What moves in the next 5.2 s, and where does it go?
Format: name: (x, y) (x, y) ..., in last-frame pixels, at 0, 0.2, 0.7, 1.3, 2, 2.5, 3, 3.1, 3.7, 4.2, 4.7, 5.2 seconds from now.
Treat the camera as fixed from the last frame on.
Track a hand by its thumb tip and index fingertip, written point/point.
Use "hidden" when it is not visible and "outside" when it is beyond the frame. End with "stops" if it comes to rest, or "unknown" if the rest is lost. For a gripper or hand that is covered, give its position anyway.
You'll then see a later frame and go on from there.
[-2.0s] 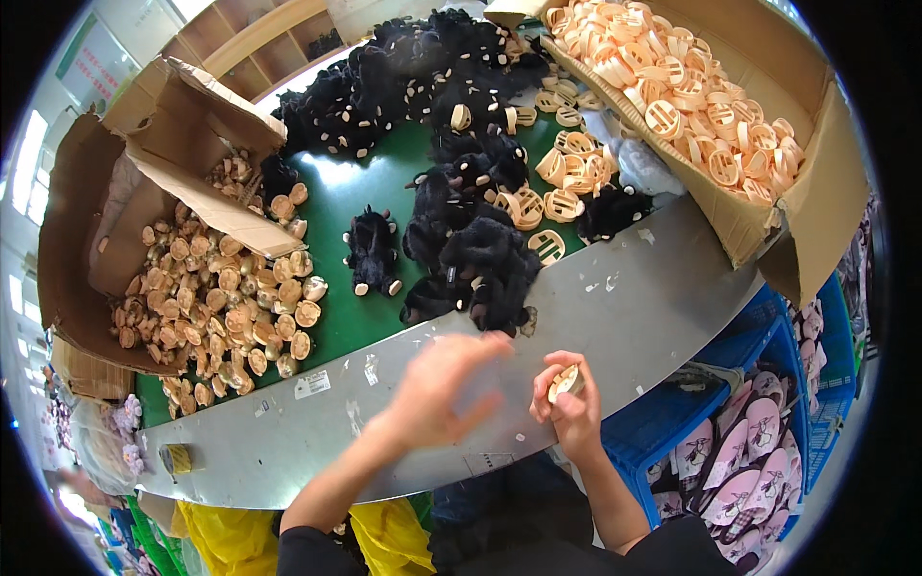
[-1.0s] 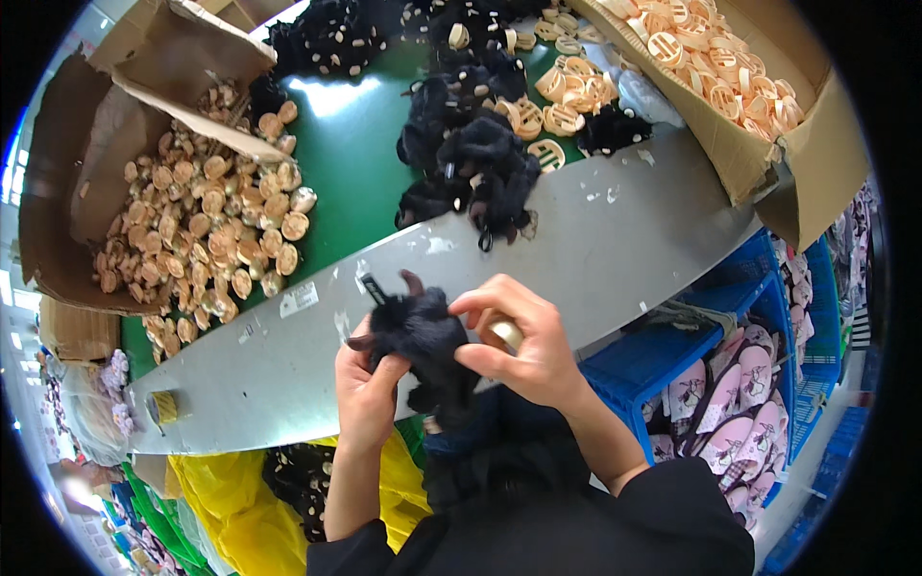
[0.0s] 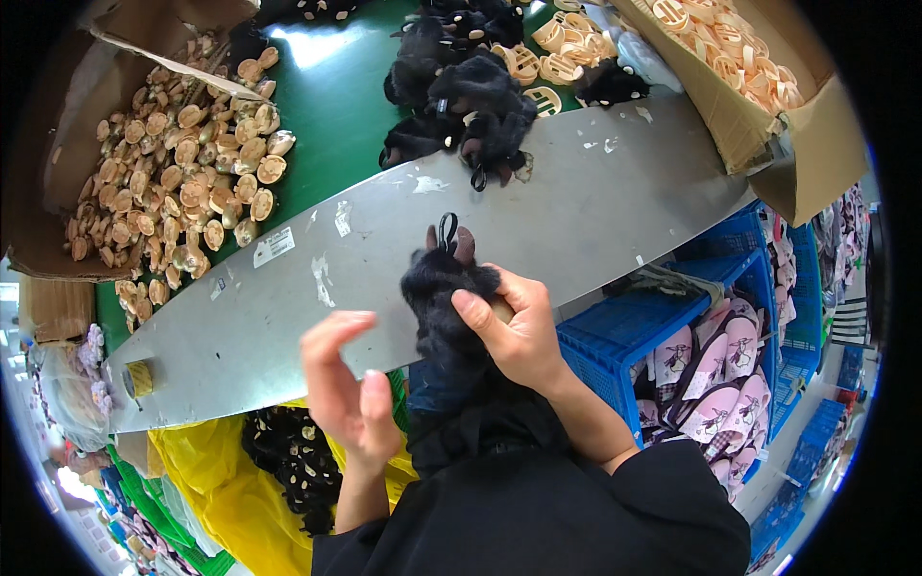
black horned plush toy: (447, 300) (442, 320) (403, 350) (419, 347) (416, 352) (415, 335) (416, 327) (423, 333) (445, 353) (461, 367) (444, 343) (442, 329)
gold plastic doll face: (501, 307) (503, 318) (508, 356) (494, 345) (483, 354) (459, 327) (442, 350) (459, 350) (485, 354) (485, 324) (472, 322) (475, 327)
left hand: (386, 376)/(354, 318) (436, 385)/(450, 333) (391, 336)/(385, 291) (397, 341)/(434, 324) (408, 362)/(404, 327) (423, 349)/(414, 331) (408, 347)/(417, 331) (403, 347)/(417, 329) (425, 364)/(440, 342) (423, 380)/(433, 317) (433, 353)/(425, 313) (436, 336)/(432, 320)
right hand: (456, 298)/(453, 293) (435, 375)/(439, 358) (479, 371)/(475, 330) (477, 350)/(464, 321) (465, 368)/(456, 327) (431, 325)/(454, 291) (422, 378)/(408, 316) (435, 381)/(428, 320) (446, 377)/(463, 328) (458, 348)/(463, 321) (451, 336)/(457, 318) (429, 361)/(467, 299)

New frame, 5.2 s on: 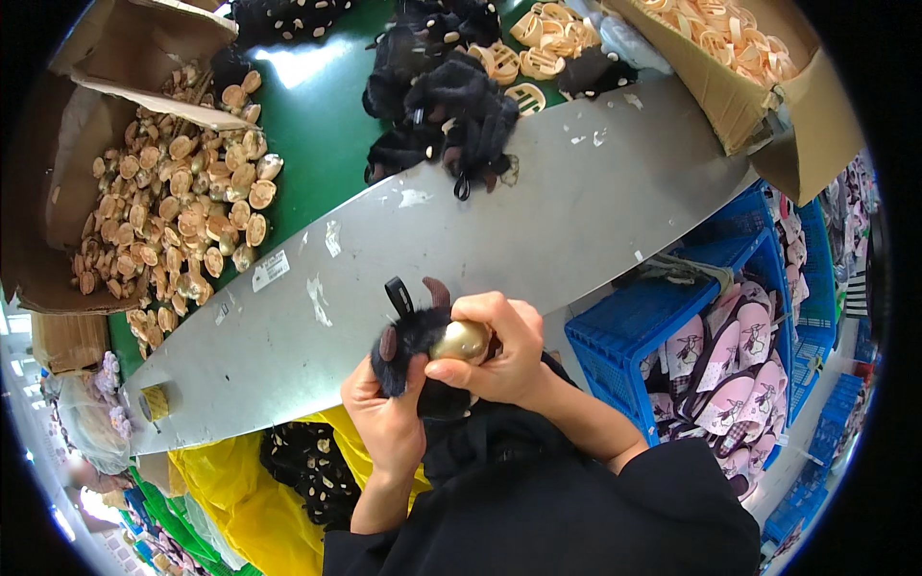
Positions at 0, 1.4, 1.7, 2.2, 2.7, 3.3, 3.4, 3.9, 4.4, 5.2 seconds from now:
black horned plush toy: (418, 353) (441, 330) (435, 329) (434, 326) (429, 338) (436, 370) (434, 376) (415, 422) (426, 466) (424, 425)
gold plastic doll face: (461, 343) (476, 313) (476, 307) (456, 292) (450, 311) (453, 346) (449, 355) (429, 429) hidden hidden
left hand: (424, 354)/(420, 338) (444, 328)/(449, 313) (439, 329)/(438, 334) (442, 319)/(440, 322) (432, 318)/(419, 316) (432, 354)/(424, 333) (427, 359)/(419, 335) (403, 425)/(399, 389) (432, 466)/(398, 460) (426, 426)/(399, 428)
right hand: (417, 380)/(451, 315) (449, 320)/(470, 293) (435, 314)/(472, 284) (440, 289)/(455, 274) (450, 316)/(453, 277) (476, 345)/(434, 325) (476, 355)/(434, 334) (437, 465)/(426, 417) (435, 504)/(444, 471) (418, 456)/(438, 419)

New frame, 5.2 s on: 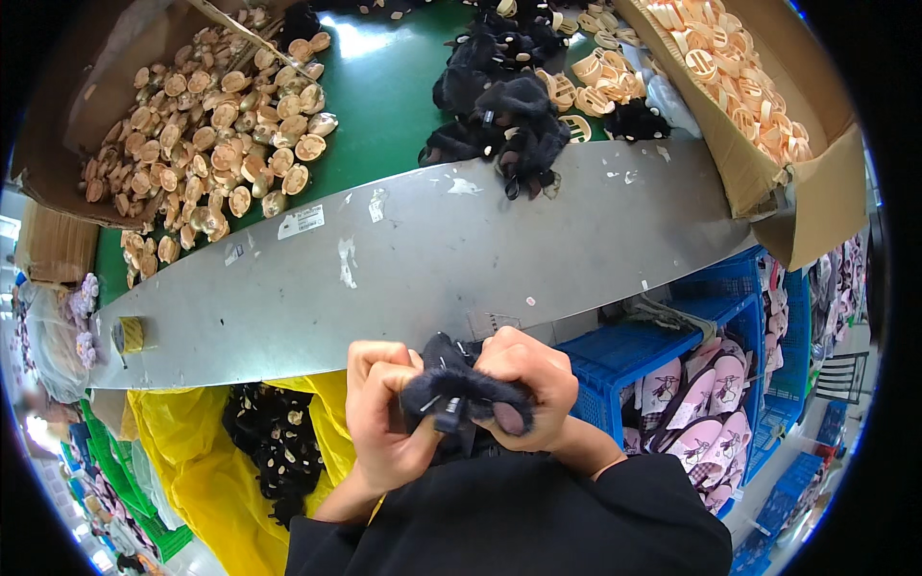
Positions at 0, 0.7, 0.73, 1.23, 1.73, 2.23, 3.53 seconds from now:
black horned plush toy: (455, 389) (412, 430) (407, 426) (463, 342) (458, 371) (468, 359) (387, 336)
left hand: (448, 394)/(427, 390) (428, 421)/(356, 423) (427, 416)/(354, 412) (445, 377)/(429, 367) (443, 370)/(431, 381) (440, 397)/(444, 331) (378, 351)/(350, 314)
right hand: (452, 415)/(474, 382) (426, 459)/(436, 432) (424, 459)/(433, 429) (456, 358)/(466, 311) (458, 409)/(428, 342) (482, 360)/(456, 375) (563, 133)/(584, 106)

